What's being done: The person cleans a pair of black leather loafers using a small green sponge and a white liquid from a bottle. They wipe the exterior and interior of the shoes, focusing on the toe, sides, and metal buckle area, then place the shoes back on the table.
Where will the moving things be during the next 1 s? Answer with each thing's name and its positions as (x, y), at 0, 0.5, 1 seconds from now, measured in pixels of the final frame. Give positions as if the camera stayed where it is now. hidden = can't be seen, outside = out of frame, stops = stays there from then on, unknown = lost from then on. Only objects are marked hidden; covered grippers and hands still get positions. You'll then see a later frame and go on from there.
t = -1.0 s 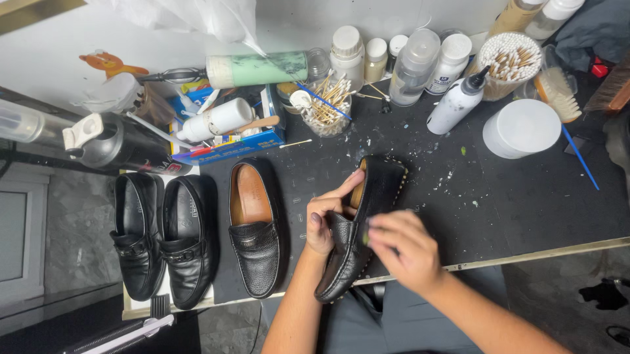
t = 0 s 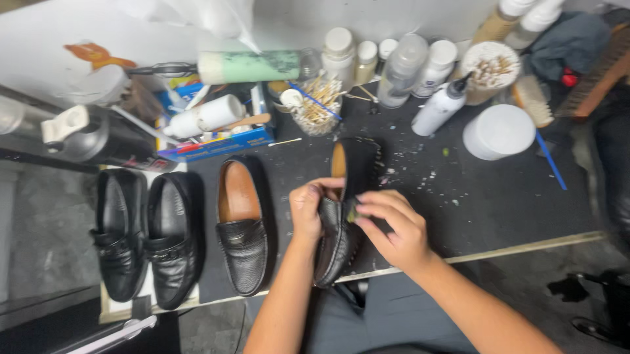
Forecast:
black leather loafer with tan lining: (343, 211) (341, 198) (347, 200)

